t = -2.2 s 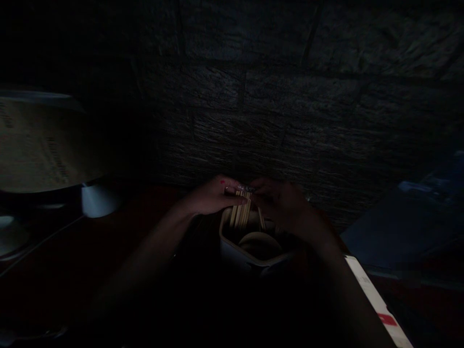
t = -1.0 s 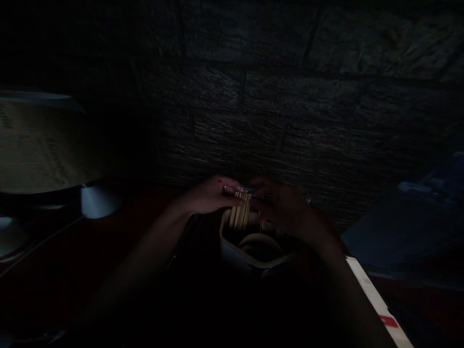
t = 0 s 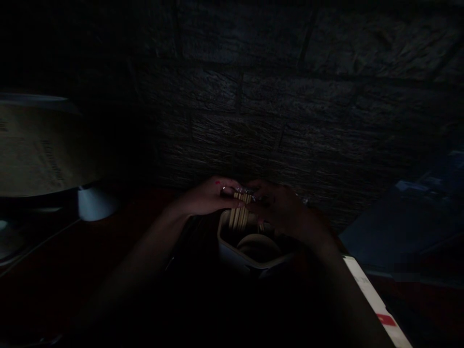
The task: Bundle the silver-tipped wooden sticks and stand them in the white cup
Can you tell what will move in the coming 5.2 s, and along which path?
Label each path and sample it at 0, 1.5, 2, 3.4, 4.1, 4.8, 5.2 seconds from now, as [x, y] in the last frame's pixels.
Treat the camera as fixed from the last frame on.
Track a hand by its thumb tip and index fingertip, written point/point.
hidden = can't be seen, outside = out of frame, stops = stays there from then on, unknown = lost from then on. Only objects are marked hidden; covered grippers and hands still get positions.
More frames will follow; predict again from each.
left hand: [245, 207]/[249, 196] [244, 199]/[245, 186] [246, 200]/[247, 189] [251, 202]/[248, 186] [243, 206]/[244, 197] [244, 209]/[246, 201] [242, 213]/[242, 210]
right hand: [248, 204]/[244, 190] [281, 196]/[269, 194] [264, 202]/[255, 198] [290, 206]/[282, 194] [252, 205]/[244, 184] [250, 207]/[244, 183] [246, 207]/[243, 180]

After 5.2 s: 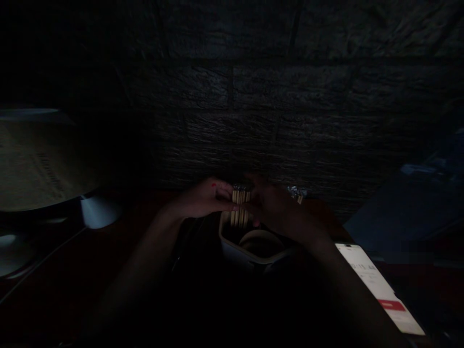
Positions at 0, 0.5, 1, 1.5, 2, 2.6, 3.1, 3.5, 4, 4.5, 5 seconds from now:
left hand: [241, 210]/[242, 207] [241, 208]/[241, 207] [242, 209]/[245, 205] [246, 205]/[250, 198] [244, 205]/[247, 201] [244, 205]/[249, 198] [245, 205]/[250, 198] [246, 204]/[248, 198] [245, 203]/[249, 198] [244, 204]/[246, 194] [241, 202]/[243, 199]
right hand: [245, 204]/[241, 177] [248, 202]/[239, 182] [246, 203]/[240, 182] [253, 204]/[242, 184] [260, 200]/[250, 177] [253, 203]/[242, 181] [253, 204]/[243, 180] [254, 202]/[244, 177] [253, 202]/[243, 178] [254, 205]/[244, 179] [251, 200]/[242, 174]

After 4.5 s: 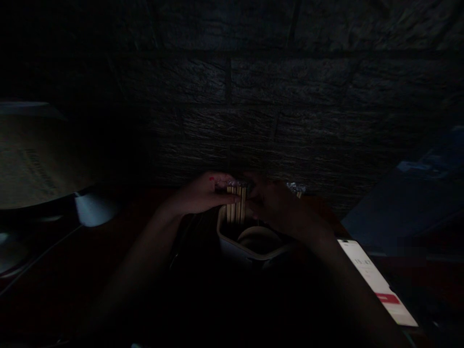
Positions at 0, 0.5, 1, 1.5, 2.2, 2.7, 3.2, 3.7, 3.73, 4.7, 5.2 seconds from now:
left hand: [242, 201]/[244, 192] [239, 199]/[241, 196] [241, 201]/[243, 195] [242, 198]/[242, 193] [243, 199]/[246, 199] [244, 200]/[246, 200] [237, 205]/[240, 198] [225, 187]/[227, 183] [225, 186]/[227, 183] [232, 197]/[233, 197] [242, 192]/[243, 190]
right hand: [252, 202]/[241, 176] [249, 197]/[240, 171] [248, 198]/[241, 173] [246, 197]/[241, 175] [245, 202]/[238, 186] [245, 201]/[237, 186] [244, 205]/[243, 174] [256, 191]/[246, 181] [257, 191]/[246, 183] [257, 190]/[251, 188] [241, 200]/[233, 180]

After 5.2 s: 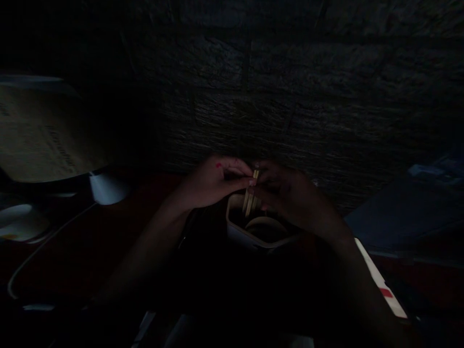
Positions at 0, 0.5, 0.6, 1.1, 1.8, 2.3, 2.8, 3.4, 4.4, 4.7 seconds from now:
left hand: [256, 184]/[256, 181] [259, 196]/[260, 177] [260, 197]/[260, 185] [256, 193]/[256, 193] [255, 194]/[252, 195] [254, 194]/[253, 195] [255, 194]/[255, 194] [250, 194]/[253, 190] [250, 195]/[253, 191] [245, 192]/[249, 184]
right hand: [253, 191]/[247, 171] [264, 188]/[262, 187] [264, 188]/[263, 185] [258, 185]/[258, 182] [261, 186]/[256, 180] [259, 187]/[251, 177] [258, 187]/[249, 181] [259, 190]/[250, 177] [257, 191]/[251, 175] [257, 191]/[251, 173]

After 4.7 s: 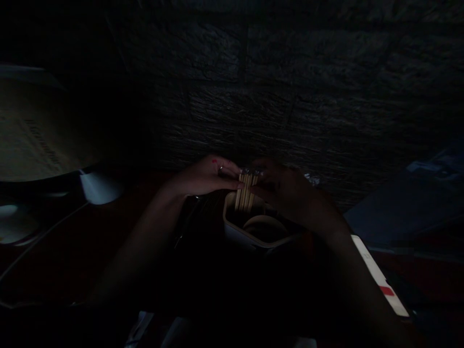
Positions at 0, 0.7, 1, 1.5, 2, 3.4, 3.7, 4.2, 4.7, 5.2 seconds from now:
left hand: [243, 189]/[246, 181] [244, 188]/[246, 182] [244, 187]/[246, 181] [249, 190]/[249, 190] [249, 188]/[250, 188] [244, 189]/[246, 182] [244, 188]/[245, 183] [245, 189]/[246, 183] [245, 192]/[244, 188] [244, 191]/[243, 191]

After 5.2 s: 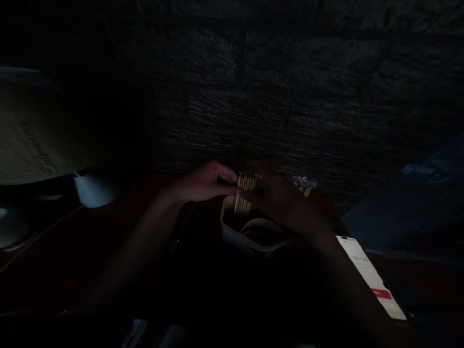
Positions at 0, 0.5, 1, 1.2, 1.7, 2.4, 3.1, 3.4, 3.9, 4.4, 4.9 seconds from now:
left hand: [242, 194]/[241, 194] [244, 193]/[243, 192] [243, 193]/[243, 192] [244, 194]/[242, 190] [243, 195]/[244, 191] [245, 194]/[245, 192] [244, 195]/[246, 192] [245, 195]/[246, 192] [244, 191]/[246, 189] [246, 195]/[248, 192] [246, 194]/[251, 190]
right hand: [245, 191]/[245, 164] [246, 192]/[245, 163] [246, 193]/[247, 160] [247, 193]/[248, 160] [251, 194]/[251, 160] [251, 192]/[249, 158] [252, 191]/[245, 163] [253, 191]/[249, 163] [258, 190]/[249, 167] [252, 190]/[244, 170] [248, 191]/[242, 178]

